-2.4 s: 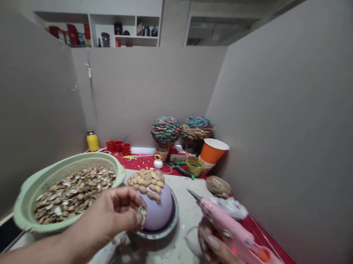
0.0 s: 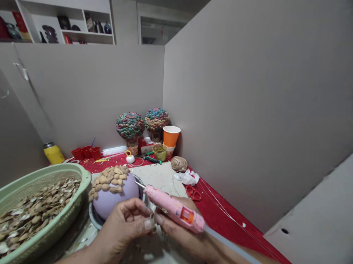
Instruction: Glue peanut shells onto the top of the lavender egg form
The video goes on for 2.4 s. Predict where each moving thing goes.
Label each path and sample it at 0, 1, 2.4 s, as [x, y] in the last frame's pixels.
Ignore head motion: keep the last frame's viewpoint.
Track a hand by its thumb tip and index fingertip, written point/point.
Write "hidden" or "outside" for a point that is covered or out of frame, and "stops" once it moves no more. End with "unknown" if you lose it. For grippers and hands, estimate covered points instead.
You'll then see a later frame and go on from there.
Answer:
peanut shell piece: [153, 219] [151, 218] [157, 227]
left hand: [155, 223]/[149, 217] [153, 215]/[146, 210] [155, 225]/[149, 214]
right hand: [154, 216]/[167, 225] [155, 217]/[159, 218] [155, 218]/[157, 222]

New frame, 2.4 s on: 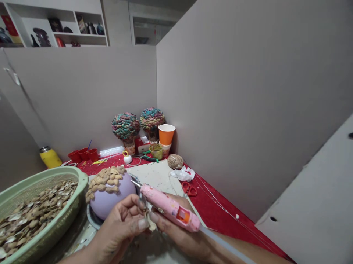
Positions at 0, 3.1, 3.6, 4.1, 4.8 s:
pink hot glue gun: [168, 208] hidden hidden [160, 223] [147, 209]
peanut shell piece: [151, 222] [111, 224] [124, 249] [110, 209] [118, 243]
left hand: [149, 220]/[144, 211] [109, 223]/[109, 218] [123, 253]/[120, 246] [110, 207]/[106, 205] [111, 211]/[108, 210]

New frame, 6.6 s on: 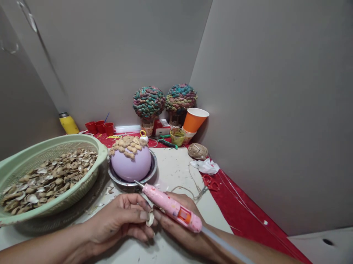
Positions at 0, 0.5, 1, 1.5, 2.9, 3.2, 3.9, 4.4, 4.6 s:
pink hot glue gun: [177, 201] [173, 201] [170, 201] [169, 205] hidden [184, 206] [170, 205] stops
peanut shell piece: [151, 219] [151, 209] [151, 212] [151, 215] [148, 215] [147, 208] [151, 213] stops
left hand: [153, 217]/[149, 214] [153, 219]/[146, 206] [154, 217]/[146, 210] [155, 218]/[147, 212] [148, 213]/[147, 209] [149, 201]/[144, 202] [153, 217]/[145, 212] stops

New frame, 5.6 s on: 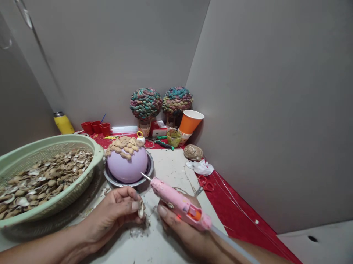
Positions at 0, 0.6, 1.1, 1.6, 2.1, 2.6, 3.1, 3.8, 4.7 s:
pink hot glue gun: [178, 203] [176, 199] [175, 198] [167, 204] [165, 206] [169, 215] [187, 194] [173, 207] [176, 209]
peanut shell piece: [141, 210] [139, 213] [144, 231] [148, 227] [148, 227] [148, 239] [145, 228] stops
left hand: [143, 203]/[139, 205] [141, 206]/[138, 205] [148, 231]/[148, 228] [147, 226]/[148, 223] [148, 230]/[147, 237] [147, 251]/[150, 254] unknown
right hand: [157, 206]/[171, 219] [156, 205]/[161, 220] [157, 205]/[161, 219] [150, 215]/[155, 227] [148, 225]/[155, 225] [151, 254]/[155, 227] [177, 211]/[167, 211] [165, 225]/[149, 233] [170, 227]/[152, 229]

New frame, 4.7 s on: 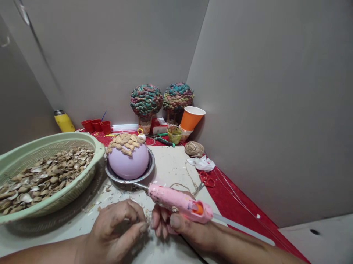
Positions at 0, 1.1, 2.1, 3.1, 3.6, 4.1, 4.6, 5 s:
pink hot glue gun: [178, 203] [197, 182] [169, 199] [165, 200] [170, 198] [172, 196] [174, 197] [173, 198]
peanut shell piece: [148, 222] [146, 221] [144, 216] [145, 212] [147, 213] [146, 218] [146, 214] [148, 219]
left hand: [141, 222]/[141, 232] [141, 219]/[144, 213] [140, 218]/[145, 211] [148, 216]/[142, 208] [146, 216]/[140, 205] [146, 216]/[141, 206] [147, 215]/[141, 207] [149, 223]/[143, 211]
right hand: [172, 220]/[154, 223] [188, 185]/[173, 201] [152, 212]/[156, 211] [149, 214]/[154, 210] [150, 210]/[155, 211] [153, 210]/[155, 217] [152, 212]/[154, 212] [151, 211]/[155, 210]

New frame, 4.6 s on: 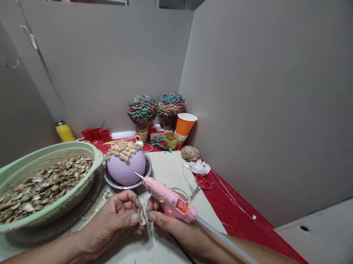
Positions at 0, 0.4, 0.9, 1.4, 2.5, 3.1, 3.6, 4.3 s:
pink hot glue gun: [168, 199] [167, 201] [167, 198] [174, 192] [169, 219] [171, 221] [170, 222] [166, 220]
peanut shell piece: [142, 216] [145, 222] [145, 227] [130, 216] [145, 215] [142, 214] [127, 196] [127, 194]
left hand: [143, 217]/[139, 210] [145, 225]/[141, 215] [145, 227]/[144, 220] [131, 217]/[133, 207] [144, 213]/[141, 212] [141, 212]/[138, 208] [127, 200]/[124, 193] [126, 198]/[123, 191]
right hand: [148, 214]/[151, 215] [147, 213]/[151, 213] [148, 219]/[151, 223] [154, 203]/[157, 209] [145, 227]/[145, 207] [147, 227]/[145, 207] [155, 235]/[168, 232] [154, 227]/[164, 228]

